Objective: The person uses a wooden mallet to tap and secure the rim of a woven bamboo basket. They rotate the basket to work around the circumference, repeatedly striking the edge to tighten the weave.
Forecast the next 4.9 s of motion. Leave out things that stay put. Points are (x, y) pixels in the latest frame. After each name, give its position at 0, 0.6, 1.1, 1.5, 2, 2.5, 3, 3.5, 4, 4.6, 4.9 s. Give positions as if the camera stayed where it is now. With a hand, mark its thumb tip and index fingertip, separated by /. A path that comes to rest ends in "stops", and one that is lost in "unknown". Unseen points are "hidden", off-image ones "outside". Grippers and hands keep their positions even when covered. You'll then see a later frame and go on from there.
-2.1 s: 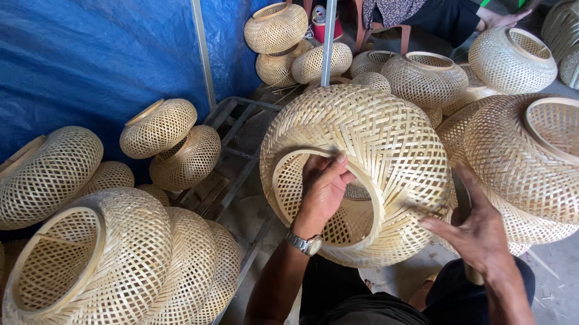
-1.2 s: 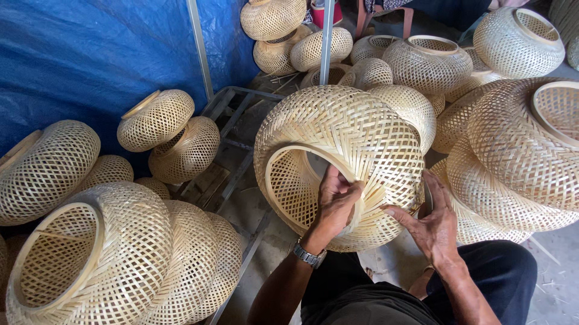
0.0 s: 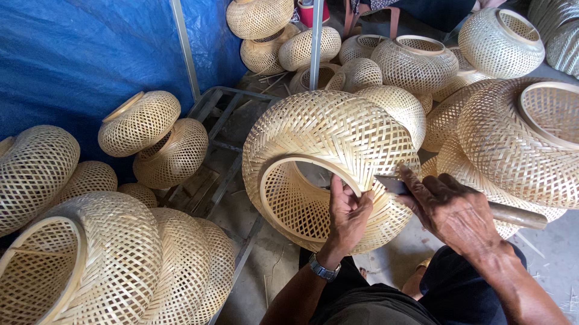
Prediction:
round woven bamboo basket: (331, 172) (332, 172) (343, 180) (354, 189) (355, 189) (353, 188) (354, 189) (356, 192) (352, 192) (348, 189) (339, 178)
knife with long wooden handle: (466, 204) (470, 212) (450, 185) (424, 180) (439, 181) (438, 184) (439, 185) (428, 181) (441, 184) (491, 181) (487, 203)
left hand: (371, 197)/(343, 163) (373, 195)/(347, 164) (361, 201)/(353, 166) (366, 209)/(357, 167) (370, 212)/(359, 170) (370, 205)/(366, 172) (372, 204)/(368, 174) (376, 209)/(374, 185) (379, 203)/(369, 185) (375, 202)/(364, 176) (368, 195)/(355, 170)
right hand: (402, 202)/(405, 170) (403, 202)/(408, 169) (420, 203)/(414, 172) (403, 211)/(384, 171) (399, 216)/(374, 190) (395, 212)/(370, 188) (394, 213)/(370, 190) (402, 201)/(383, 180) (410, 206)/(375, 188) (418, 189)/(407, 161) (423, 208)/(422, 176)

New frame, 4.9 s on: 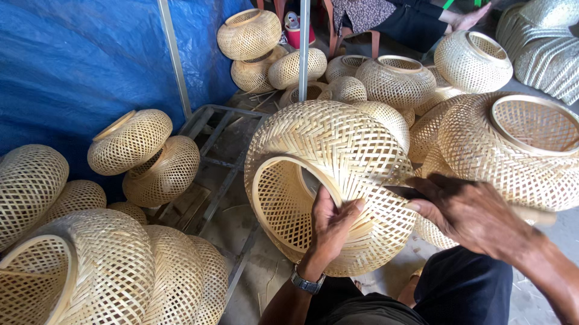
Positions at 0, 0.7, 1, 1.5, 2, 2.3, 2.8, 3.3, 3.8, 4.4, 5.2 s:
round woven bamboo basket: (331, 186) (317, 176) (313, 177) (312, 177) (309, 178) (307, 179) (307, 178) (316, 180) (338, 188) stops
knife with long wooden handle: (470, 205) (414, 265) (423, 254) (424, 271) (404, 264) (410, 262) (407, 262) (425, 199) (474, 164) (465, 163) (458, 155)
left hand: (360, 202)/(346, 178) (352, 205)/(340, 184) (348, 206)/(333, 183) (339, 205)/(323, 180) (350, 208)/(332, 185) (354, 209)/(337, 188) (353, 208)/(341, 188) (346, 197)/(339, 170) (357, 210)/(357, 175) (363, 211)/(361, 176) (368, 210)/(367, 179)
right hand: (412, 211)/(410, 181) (394, 219)/(373, 229) (400, 212)/(386, 218) (394, 225)/(381, 222) (388, 210)/(364, 228) (385, 204)/(371, 230) (383, 205)/(364, 228) (422, 212)/(410, 185) (404, 200)/(391, 195) (398, 201)/(400, 193) (398, 198)/(403, 195)

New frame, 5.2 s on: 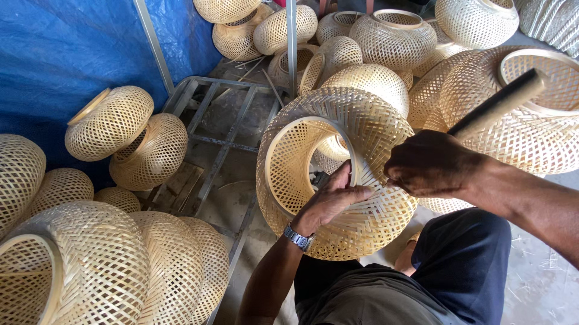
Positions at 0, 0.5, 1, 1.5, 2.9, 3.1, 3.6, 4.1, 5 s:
round woven bamboo basket: (337, 173) (336, 174) (340, 176) (336, 167) (300, 134) (296, 133) (302, 136) (329, 135) (318, 126)
knife with long wooden handle: (466, 129) (483, 173) (478, 150) (465, 169) (399, 190) (397, 187) (403, 193) (428, 194) (416, 193)
left hand: (369, 192)/(366, 159) (370, 195)/(367, 165) (371, 193)/(369, 169) (360, 177)/(355, 155) (352, 179)/(333, 155) (353, 180)/(334, 158) (350, 178)/(332, 154) (343, 167)/(319, 139) (352, 171)/(326, 144)
right hand: (401, 179)/(406, 176) (413, 202)/(409, 184) (399, 197)/(413, 190) (439, 173)/(437, 165) (387, 195)/(402, 155) (384, 192)/(400, 153) (395, 181)/(398, 156) (413, 186)/(424, 162) (407, 184)/(413, 163)

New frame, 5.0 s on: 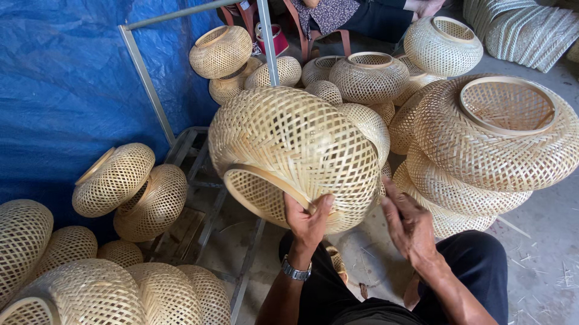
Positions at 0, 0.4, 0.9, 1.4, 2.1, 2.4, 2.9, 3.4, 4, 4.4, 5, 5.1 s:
round woven bamboo basket: (294, 159) (300, 159) (290, 151) (286, 147) (292, 160) (319, 169) (327, 172) (302, 164) (307, 168) (303, 166) (335, 182) (334, 182)
knife with long wooden handle: (396, 212) (393, 215) (389, 214) (393, 214) (389, 216) (436, 248) (410, 219) (408, 235) (446, 235) (458, 240) (442, 221) (440, 219)
left hand: (330, 197)/(304, 175) (333, 200)/(307, 175) (337, 205)/(312, 180) (341, 205)/(314, 183) (337, 202)/(312, 179) (318, 198)/(295, 172) (321, 198)/(300, 169) (330, 202)/(302, 176) (333, 203)/(304, 172) (336, 203)/(313, 173) (334, 195)/(322, 164) (336, 196)/(323, 164)
right hand: (386, 204)/(390, 183) (382, 217)/(393, 179) (376, 216)/(388, 175) (379, 216)/(391, 178) (376, 208)/(381, 184) (422, 198)/(430, 178) (398, 217)/(400, 187) (379, 211)/(376, 184) (386, 220)/(385, 175) (389, 216)/(373, 182) (430, 195)/(432, 170) (416, 209)/(420, 181)

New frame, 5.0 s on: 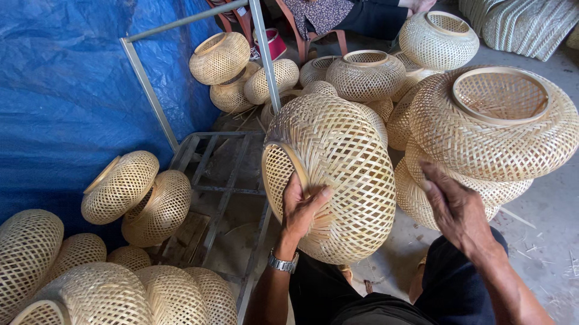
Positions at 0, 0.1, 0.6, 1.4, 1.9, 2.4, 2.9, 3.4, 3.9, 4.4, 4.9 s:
round woven bamboo basket: (329, 178) (329, 178) (329, 178) (338, 185) (338, 180) (339, 181) (343, 188) (340, 185) (319, 164) (310, 169) (299, 176)
knife with long wooden handle: (436, 212) (434, 210) (406, 203) (402, 197) (440, 222) (425, 203) (403, 204) (400, 202) (432, 214) (405, 208) (403, 225)
left hand: (329, 191)/(317, 162) (330, 191)/(318, 161) (337, 196)/(324, 165) (336, 198)/(332, 171) (325, 191)/(317, 165) (326, 186)/(320, 163) (329, 182)/(329, 159) (329, 183)/(328, 157) (327, 190)/(314, 161) (326, 203)/(311, 174) (335, 214)/(318, 191)
right hand: (423, 187)/(424, 162) (410, 201)/(414, 175) (386, 208)/(383, 193) (385, 219)/(380, 195) (409, 205)/(409, 192) (399, 206)/(395, 188) (389, 215)/(379, 197) (388, 213)/(380, 197) (399, 196)/(398, 180) (371, 205)/(370, 187) (362, 208)/(375, 164)

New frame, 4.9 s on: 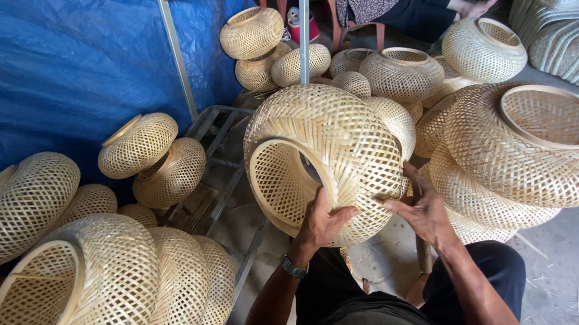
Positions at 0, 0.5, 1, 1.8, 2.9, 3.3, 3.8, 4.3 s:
round woven bamboo basket: (324, 164) (319, 165) (323, 165) (320, 164) (315, 169) (315, 169) (315, 173) (313, 175)
knife with long wooden handle: (422, 230) (409, 227) (412, 229) (420, 269) (426, 239) (419, 236) (390, 220) (384, 221)
left hand: (355, 208)/(341, 182) (351, 202)/(343, 192) (355, 197)/(343, 188) (349, 191)/(345, 179) (359, 198)/(358, 192) stops
right hand: (383, 207)/(403, 165) (373, 215)/(396, 164) (378, 217)/(398, 169) (423, 233)/(416, 230) (380, 212)/(386, 212) (378, 210)/(383, 210) (378, 203)/(371, 217) (374, 206)/(364, 215)

